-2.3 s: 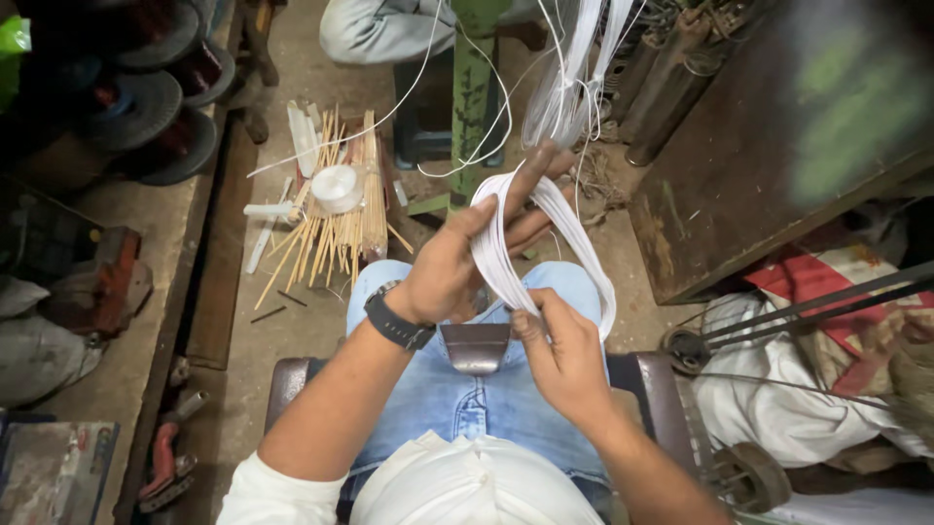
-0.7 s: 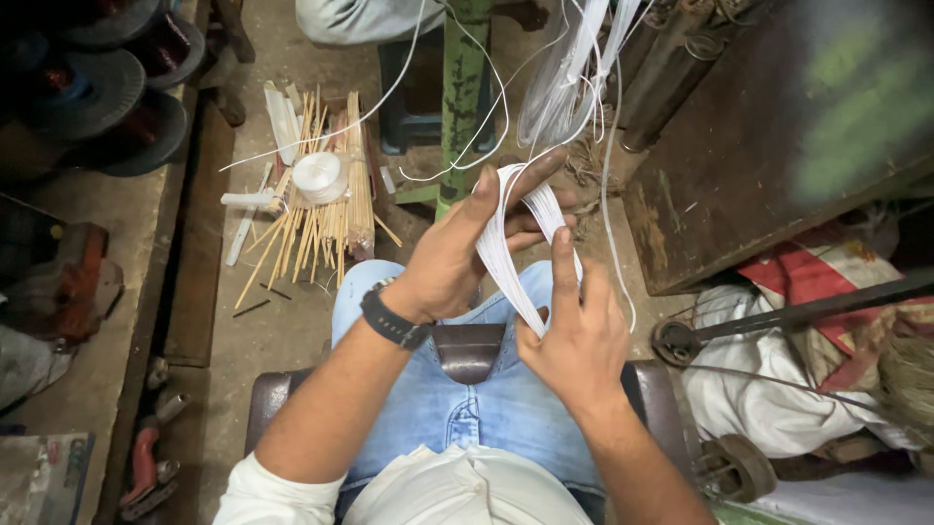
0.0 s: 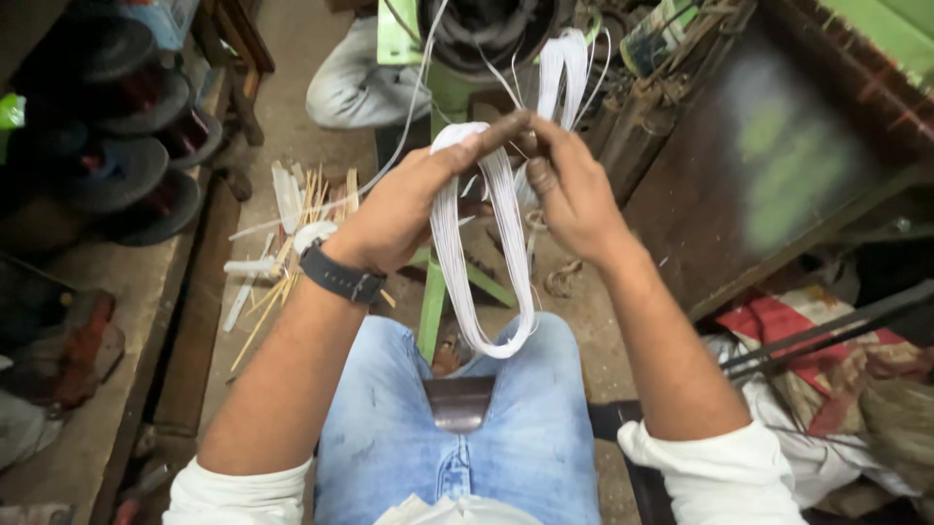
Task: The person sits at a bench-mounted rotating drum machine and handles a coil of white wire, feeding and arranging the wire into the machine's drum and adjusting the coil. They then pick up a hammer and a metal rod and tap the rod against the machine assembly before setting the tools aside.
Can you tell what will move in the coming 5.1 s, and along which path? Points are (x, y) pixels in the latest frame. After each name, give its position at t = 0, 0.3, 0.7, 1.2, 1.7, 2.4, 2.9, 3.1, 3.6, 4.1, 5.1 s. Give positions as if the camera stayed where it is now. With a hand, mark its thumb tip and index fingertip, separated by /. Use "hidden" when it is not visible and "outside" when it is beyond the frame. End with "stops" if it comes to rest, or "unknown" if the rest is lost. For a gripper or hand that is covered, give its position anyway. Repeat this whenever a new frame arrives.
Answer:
white wire coil: (482, 241) (485, 180) (490, 137) (506, 113) (494, 123) (490, 105) (482, 104) (491, 106) (492, 143) (481, 139) (504, 146)
left hand: (473, 142)/(518, 120) (464, 63)/(519, 45) (492, 51)/(533, 56) (506, 16)/(555, 48) (494, 25)/(528, 9) outside outside/(502, 28) (429, 67)/(426, 50) (455, 58)/(462, 13) (451, 52)/(453, 29) (469, 74)/(476, 32)
right hand: (529, 159)/(532, 112) (492, 190)/(522, 117) (470, 219)/(531, 112) (491, 176)/(526, 99) (535, 135)/(527, 68) (517, 101)/(515, 34) (524, 86)/(517, 24) (522, 86)/(519, 23) (501, 33)/(506, 23) (491, 21)/(497, 23) (491, 35)/(508, 42)

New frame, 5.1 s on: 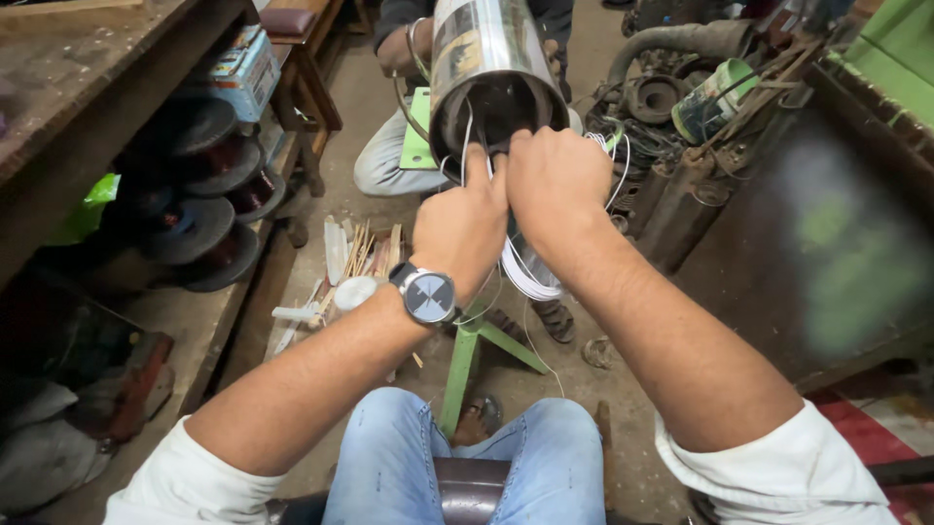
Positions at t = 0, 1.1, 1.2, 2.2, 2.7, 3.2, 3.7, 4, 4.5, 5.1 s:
white wire coil: (522, 267) (487, 245) (490, 244) (501, 218) (510, 223) (489, 198) (485, 202) (488, 185) (493, 202) (486, 206)
left hand: (489, 198)/(497, 159) (450, 174)/(453, 167) (448, 177)/(453, 163) (464, 157)/(460, 158) (471, 159)/(467, 154) (463, 145)/(459, 148) (451, 155)/(449, 156) (460, 139)/(454, 144) (421, 171)/(455, 146) (553, 53)/(531, 56)
right hand: (513, 160)/(531, 164) (514, 157)/(523, 163) (515, 158)/(525, 165) (514, 158)/(523, 163) (513, 150)/(524, 154) (495, 136)/(508, 140) (511, 150)/(517, 150) (515, 136)/(522, 129) (452, 342)/(449, 312) (428, 159)/(420, 160)

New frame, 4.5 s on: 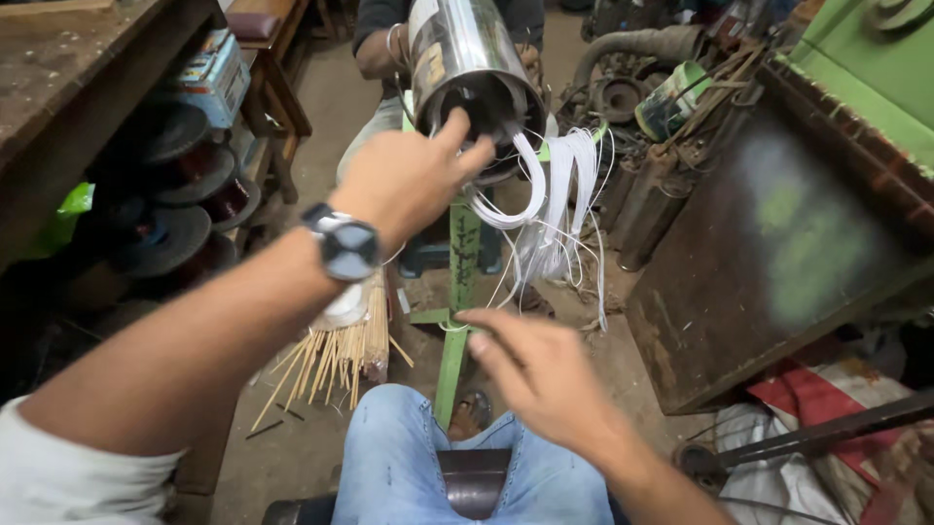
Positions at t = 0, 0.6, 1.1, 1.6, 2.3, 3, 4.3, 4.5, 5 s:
white wire coil: (511, 190) (504, 193) (501, 184) (498, 187) (507, 200) (515, 193) (504, 186) (508, 166) (498, 171)
left hand: (443, 163)/(474, 138) (564, 49)/(538, 54) (567, 62)/(534, 66) (487, 82)/(490, 50) (473, 154)/(472, 151) (473, 143)/(471, 137) (473, 138)/(473, 143) (481, 122)/(480, 128) (450, 158)/(456, 150)
right hand: (490, 316)/(483, 291) (446, 152)/(436, 154) (435, 131)/(433, 151) (485, 210)/(471, 244) (532, 168)/(517, 135) (527, 150)/(533, 145) (529, 141)/(535, 138) (520, 118)/(529, 115) (557, 162)/(511, 137)

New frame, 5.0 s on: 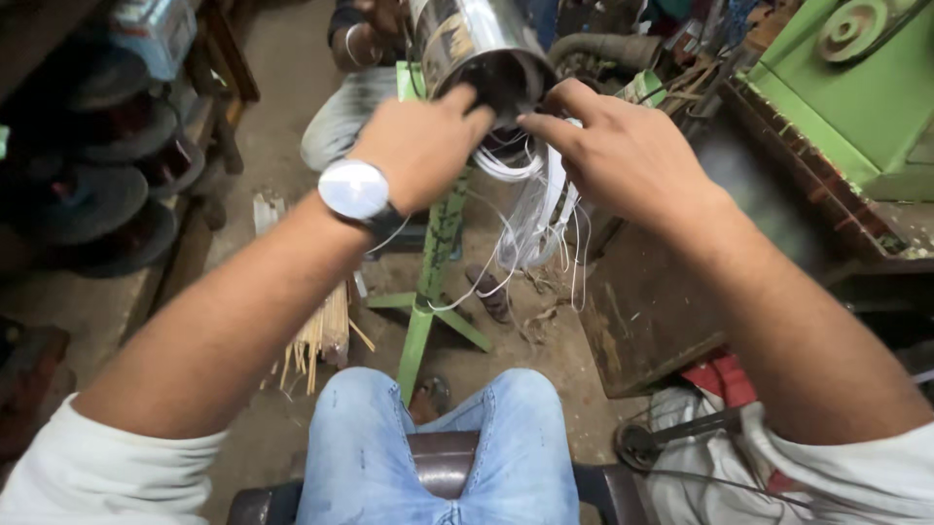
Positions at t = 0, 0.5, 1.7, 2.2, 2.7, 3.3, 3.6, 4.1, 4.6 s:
white wire coil: (508, 155) (507, 160) (494, 149) (500, 137) (505, 117) (492, 138) (494, 137) (496, 138) (499, 128)
left hand: (459, 137)/(464, 129) (581, 41)/(569, 40) (524, 46)/(548, 54) (571, 32)/(554, 61) unknown
right hand: (571, 150)/(528, 121) (554, 143)/(568, 148) (453, 172)/(486, 129) (447, 137)/(456, 133) (445, 134)/(452, 145) (442, 137)/(454, 118) (444, 133)/(469, 100) (452, 144)/(457, 111) (456, 136)/(448, 125)

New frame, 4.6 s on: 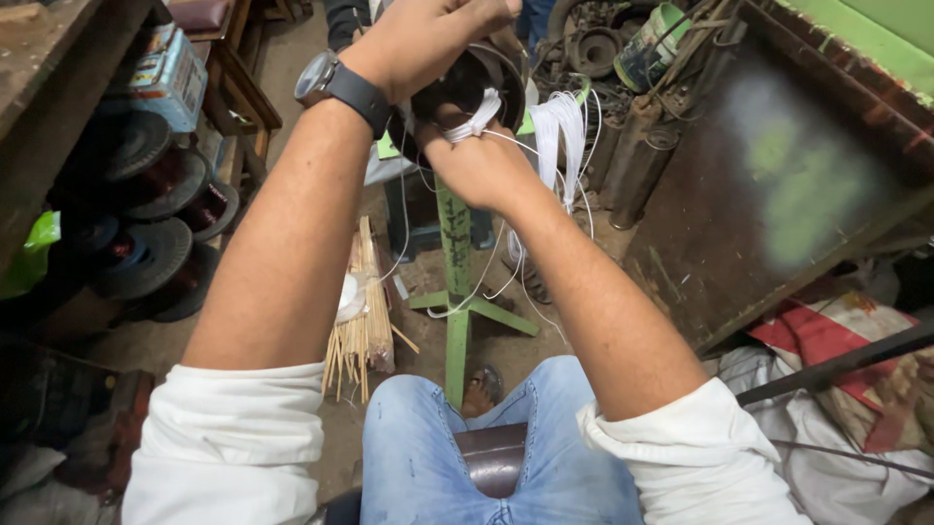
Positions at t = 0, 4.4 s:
right hand: (429, 140)/(424, 128) (447, 150)/(439, 126)

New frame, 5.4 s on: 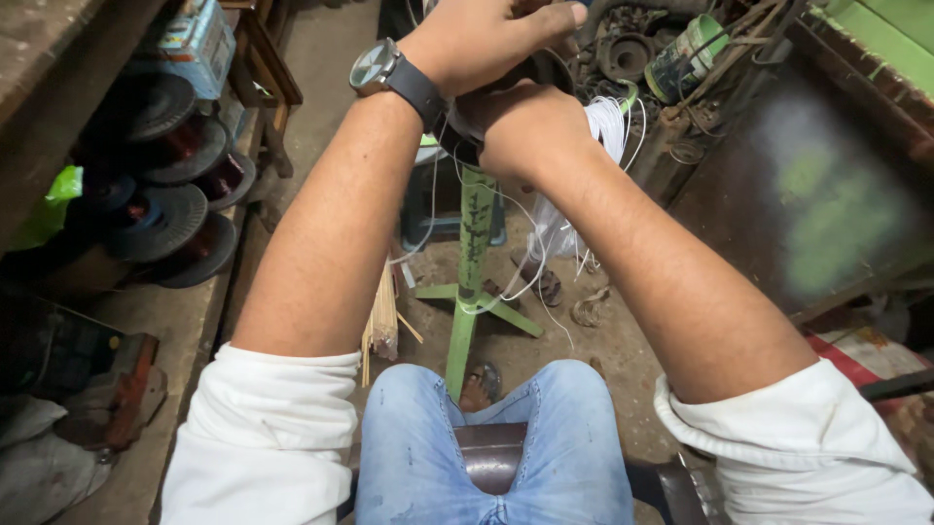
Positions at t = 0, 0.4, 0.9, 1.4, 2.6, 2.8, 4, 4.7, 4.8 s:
left hand: (576, 15)/(560, 19) (580, 23)/(541, 39) (578, 16)/(548, 35) (572, 15)/(540, 43) (564, 11)/(536, 40) (567, 10)/(522, 38) (572, 10)/(545, 40) (568, 14)/(550, 38) (569, 13)/(552, 33)
right hand: (506, 149)/(494, 136) (499, 143)/(489, 126) (488, 140)/(476, 119) (485, 168)/(497, 142) (472, 112)/(462, 126) (475, 107)/(468, 125) (482, 124)/(480, 109) (469, 122)/(473, 117) (469, 120)/(472, 113)

